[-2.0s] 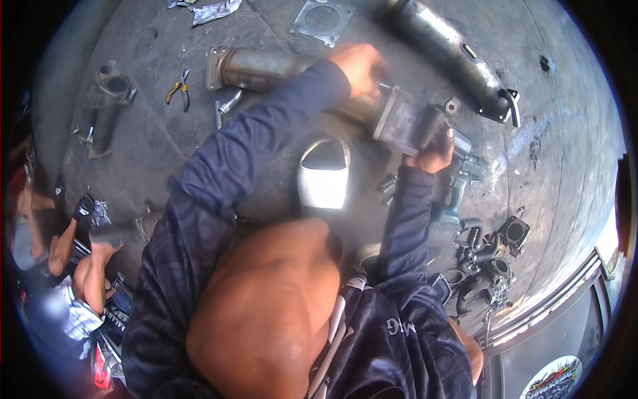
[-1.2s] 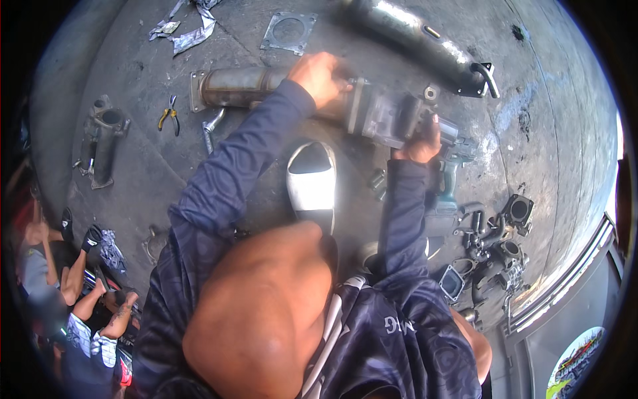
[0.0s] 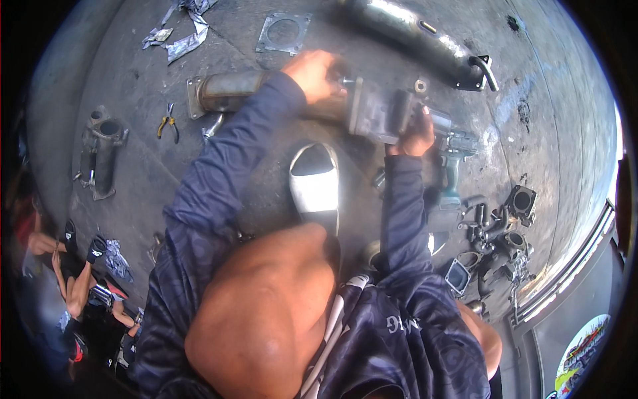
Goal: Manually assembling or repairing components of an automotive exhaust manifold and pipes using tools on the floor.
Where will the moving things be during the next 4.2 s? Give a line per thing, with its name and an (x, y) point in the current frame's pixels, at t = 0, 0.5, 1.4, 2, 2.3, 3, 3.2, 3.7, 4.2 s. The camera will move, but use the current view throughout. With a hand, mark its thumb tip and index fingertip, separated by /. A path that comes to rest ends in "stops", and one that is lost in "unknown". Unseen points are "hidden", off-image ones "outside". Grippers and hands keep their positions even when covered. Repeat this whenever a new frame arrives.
left hand: (340, 83)/(341, 70) (339, 83)/(346, 62) (338, 84)/(337, 70) (336, 81)/(331, 71) (344, 88)/(339, 70) (345, 83)/(343, 66) (341, 81)/(340, 69) (350, 91)/(352, 79) (342, 83)/(341, 72)

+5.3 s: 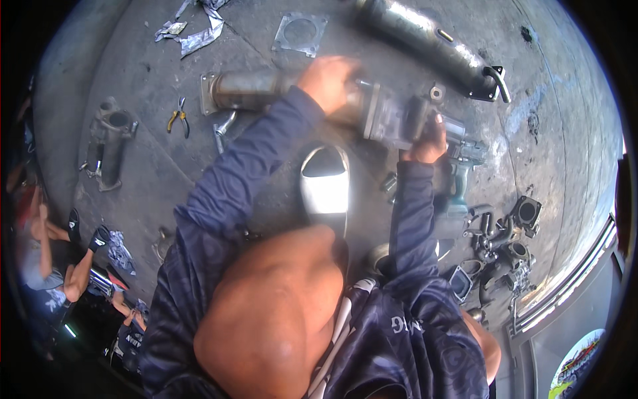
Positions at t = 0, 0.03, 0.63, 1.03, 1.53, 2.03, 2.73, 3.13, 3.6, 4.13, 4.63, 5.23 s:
cast metal exhaust valve housing: (404, 118) (404, 118) (402, 117) (402, 118) (402, 117) (398, 120) (396, 120) stops
left hand: (353, 83)/(361, 70) (354, 83)/(360, 70) (355, 87)/(361, 72) (357, 91)/(360, 76) (357, 91)/(356, 71) (356, 94)/(356, 74) (352, 94)/(355, 78) (354, 95)/(354, 80) (345, 92)/(347, 77) (374, 84)/(372, 68) (347, 90)/(344, 81) (351, 93)/(349, 78)
right hand: (439, 118)/(430, 109) (439, 119)/(430, 109) (435, 119)/(431, 107) (436, 119)/(431, 107) (435, 118)/(431, 106) (432, 119)/(428, 107) (431, 119)/(428, 109) (428, 120)/(424, 110) stops

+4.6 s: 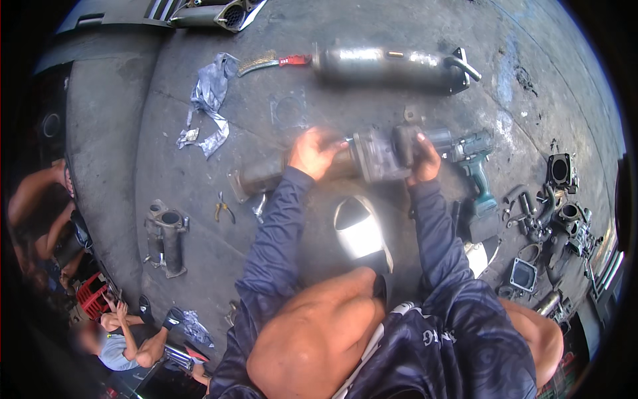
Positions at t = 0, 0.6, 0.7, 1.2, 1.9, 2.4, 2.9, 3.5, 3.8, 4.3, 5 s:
cast metal exhaust valve housing: (392, 151) (394, 151) (394, 152) (403, 158) (389, 148) (393, 151) (397, 146) (396, 144) (402, 143) (409, 150) (409, 159)
steel flange bolt: (348, 140) (350, 138) (351, 139) (358, 152) (347, 138) (350, 137) (352, 135) (349, 132) (353, 131) (349, 141) hidden
left hand: (343, 144)/(338, 137) (347, 146)/(342, 133) (349, 146)/(342, 133) (354, 160)/(352, 146) (344, 138)/(339, 132) (345, 144)/(339, 132) (351, 140)/(344, 128) (350, 137)/(342, 123) (353, 137)/(344, 123) (342, 147)/(337, 135) (288, 113)/(272, 115)

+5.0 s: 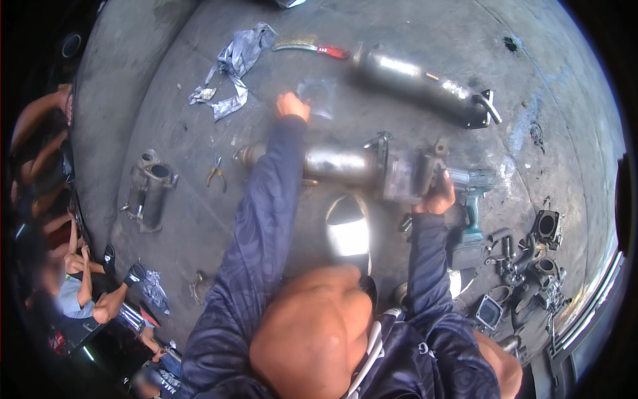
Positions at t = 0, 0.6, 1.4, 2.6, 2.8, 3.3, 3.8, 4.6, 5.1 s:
flanged steel exhaust pipe: (314, 163) (314, 163) (314, 163) (314, 163) (314, 163) (314, 163) (314, 163) (296, 139) (296, 136)
cast metal exhaust valve housing: (414, 175) (434, 185) (428, 178) (417, 185) (412, 183) (408, 178) (406, 177) (405, 137) (413, 138)
square metal gasket: (316, 99) (383, 149) (419, 173) hidden hidden hidden hidden hidden hidden
left hand: (307, 99)/(290, 97) (362, 148)/(360, 134) (421, 208)/(412, 195) (390, 191)/(387, 187) (384, 193)/(379, 188) (381, 193)/(373, 191) (384, 188)/(367, 177) (373, 162)/(370, 97) (380, 166)/(374, 100)
right hand: (446, 174)/(439, 159) (472, 193)/(459, 161) (467, 195)/(452, 168) (449, 185)/(439, 169) (442, 181)/(432, 164) (434, 177)/(429, 164) (431, 179)/(426, 159) (434, 127)/(431, 124) (442, 125)/(434, 119)

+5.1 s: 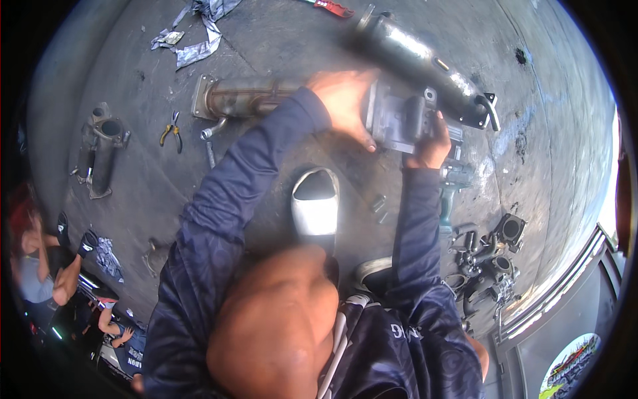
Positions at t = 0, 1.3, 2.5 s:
flanged steel exhaust pipe: (279, 100) (273, 104) (301, 105)
cast metal exhaust valve housing: (403, 120) (397, 116) (418, 115)
left hand: (366, 145)/(372, 71) (361, 140)/(367, 67) (364, 72)/(368, 66)

